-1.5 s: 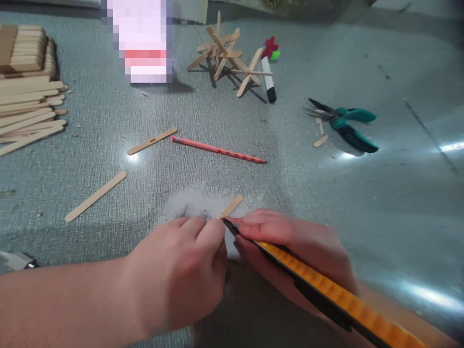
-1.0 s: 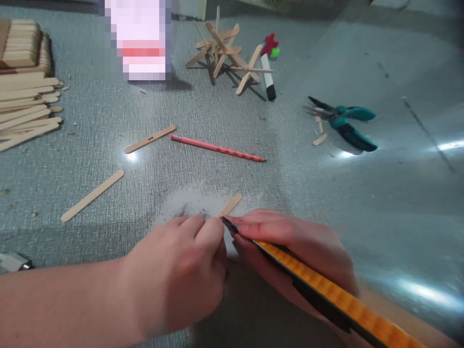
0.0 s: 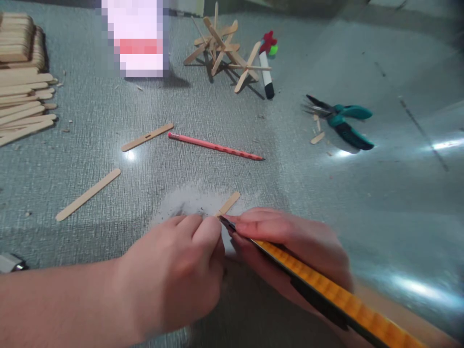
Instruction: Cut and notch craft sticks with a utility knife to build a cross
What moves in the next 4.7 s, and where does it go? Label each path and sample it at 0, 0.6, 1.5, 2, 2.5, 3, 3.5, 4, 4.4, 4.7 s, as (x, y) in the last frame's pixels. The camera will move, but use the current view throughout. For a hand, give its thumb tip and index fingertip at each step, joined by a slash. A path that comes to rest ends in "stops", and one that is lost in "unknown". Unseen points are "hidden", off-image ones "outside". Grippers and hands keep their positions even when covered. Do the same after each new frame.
yellow and black utility knife: (328, 295) (329, 297) (321, 311) (353, 280) (357, 303) (331, 310) (310, 317) (305, 312) (308, 308) (317, 300)
wooden craft stick: (221, 212) (221, 212) (221, 213) (222, 204) (217, 234) stops
left hand: (216, 248)/(208, 261) (211, 249)/(212, 254) (215, 244)/(209, 255) (215, 226)/(215, 228) (211, 251)/(239, 216) (211, 256)/(240, 214) (212, 255)/(239, 212) unknown
right hand: (239, 238)/(233, 244) (239, 237)/(233, 243) (237, 243)/(235, 256) (249, 231)/(250, 230) (248, 243)/(249, 255) (239, 251)/(234, 270) (233, 257)/(231, 277) (237, 260)/(239, 285) (239, 250)/(238, 273) (241, 247)/(236, 262)

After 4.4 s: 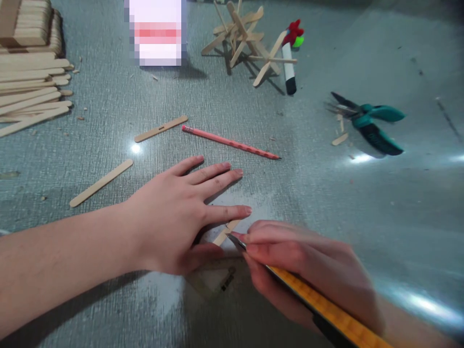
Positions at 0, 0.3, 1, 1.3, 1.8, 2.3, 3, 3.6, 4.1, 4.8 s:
yellow and black utility knife: (330, 314) (340, 307) (351, 307) (356, 307) (362, 302) (366, 295) (345, 302) (329, 309) (339, 304) (365, 293)
wooden craft stick: (228, 229) (228, 229) (229, 230) (227, 229) (228, 230) (224, 242) (227, 233) (226, 232) (226, 231) (233, 223)
left hand: (220, 250)/(251, 212) (222, 249)/(252, 212) (221, 248)/(251, 213) (219, 246)/(251, 211) (225, 255)/(247, 211) (223, 222)/(224, 230) (220, 221)/(220, 237) (219, 216)/(217, 236) (216, 215)/(215, 238) (226, 233)/(233, 221)
right hand: (252, 249)/(252, 272) (253, 246)/(251, 260) unknown

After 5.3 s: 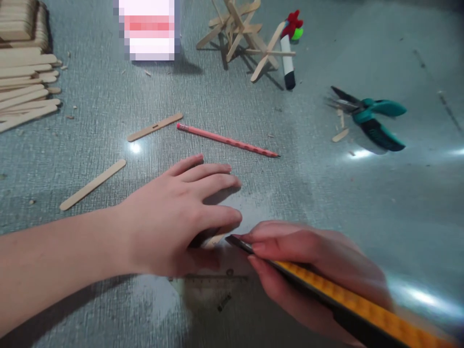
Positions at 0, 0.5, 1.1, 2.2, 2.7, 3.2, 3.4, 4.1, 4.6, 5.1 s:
yellow and black utility knife: (355, 307) (325, 311) (285, 326) (297, 317) (322, 319) (308, 321) (313, 319) (304, 318) (347, 313) (423, 303)
wooden craft stick: (220, 238) (219, 237) (218, 238) (219, 237) (218, 237) (218, 237) (218, 237) (219, 237) (215, 235) (230, 239)
left hand: (224, 259)/(235, 228) (226, 265)/(244, 224) (227, 260)/(241, 225) (214, 248)/(241, 224) (210, 246)/(241, 224) (214, 247)/(241, 225) (213, 246)/(240, 224) (219, 249)/(240, 224) (224, 253)/(228, 218) (220, 222)/(210, 222)
right hand: (257, 253)/(255, 267) (247, 252)/(241, 265) (238, 263)/(230, 282) (246, 260)/(240, 274) (250, 259)/(248, 270) (245, 259)/(234, 265) (244, 260)/(236, 267) (244, 261)/(243, 278) (254, 254)/(256, 260) unknown

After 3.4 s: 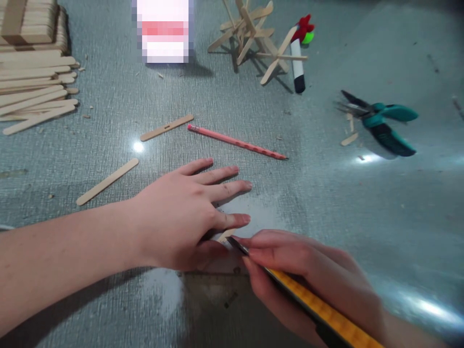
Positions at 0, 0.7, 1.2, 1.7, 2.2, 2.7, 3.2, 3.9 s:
yellow and black utility knife: (326, 314) (317, 314) (358, 309) (405, 286) (448, 266) outside (383, 203) (296, 200)
wooden craft stick: (227, 235) (227, 235) (224, 233) (239, 238) (245, 248) (234, 248) (223, 248) (229, 262)
left hand: (222, 244)/(249, 224) (227, 247)/(248, 224) (234, 250)/(237, 217) (230, 220)/(219, 220) (229, 246)/(228, 242) (212, 241)/(215, 243) (232, 281)/(240, 229) (237, 291)/(224, 271)
right hand: (254, 258)/(247, 264) (253, 259)/(254, 275) (263, 252)/(268, 258) unknown

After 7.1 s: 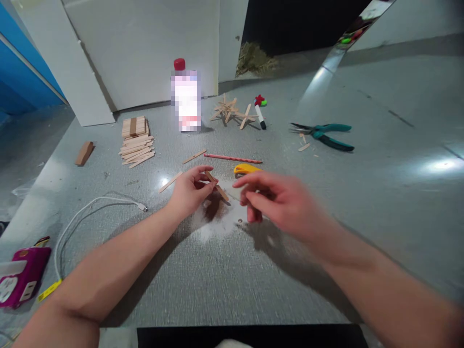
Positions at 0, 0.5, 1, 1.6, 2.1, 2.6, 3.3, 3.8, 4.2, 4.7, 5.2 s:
clear plastic triangle ruler: (248, 203) (251, 203) (237, 202) (235, 200) (235, 201) (232, 201) hidden hidden hidden hidden hidden
left hand: (217, 184)/(213, 172) (215, 185)/(215, 177) (216, 187)/(216, 182) (217, 186)/(215, 185) (219, 186)/(215, 186) (219, 187)/(217, 187) (218, 188)/(219, 188) (218, 190)/(221, 189) (218, 190)/(222, 189) (217, 191)/(222, 190) (216, 193)/(222, 191)
right hand: (245, 200)/(234, 194) (242, 197)/(234, 187) (243, 203)/(244, 205) (237, 204)/(222, 195) (236, 205)/(222, 195) (237, 205)/(221, 194) (235, 207)/(219, 193) (237, 208)/(220, 194) stops

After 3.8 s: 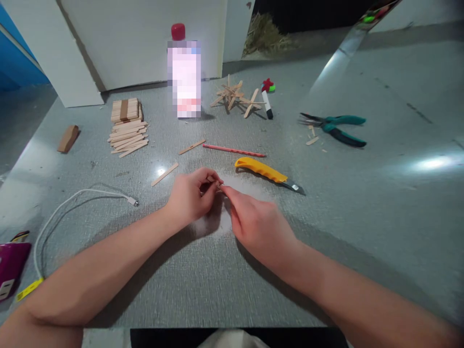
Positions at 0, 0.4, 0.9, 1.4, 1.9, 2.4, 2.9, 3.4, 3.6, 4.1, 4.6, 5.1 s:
wooden craft stick: (218, 188) (218, 188) (218, 188) (218, 188) (217, 181) (228, 201) (230, 202) (220, 199) (222, 200) (228, 195) (227, 196) (233, 198)
clear plastic triangle ruler: hidden hidden hidden hidden (246, 197) (252, 203) (253, 206) (256, 207) (260, 200) (262, 192) (235, 186) (242, 180)
left hand: (216, 185)/(219, 184) (216, 185)/(221, 185) (215, 186)/(221, 185) (214, 188)/(220, 186) (213, 179)/(214, 170) (230, 194)/(230, 182) (231, 192)/(229, 186) (218, 189)/(226, 184) (229, 210)/(231, 185) (230, 212)/(232, 193) (226, 200)/(226, 201) (220, 196)/(221, 199)
right hand: (236, 206)/(218, 189) (233, 207)/(217, 189) (234, 208)/(218, 190) (234, 208)/(217, 190) (245, 199)/(226, 185) (231, 210)/(234, 202) (233, 207)/(236, 197) (242, 209)/(240, 186) (240, 195)/(245, 192) (239, 195)/(240, 196) (233, 199)/(231, 201) (240, 191)/(240, 194)

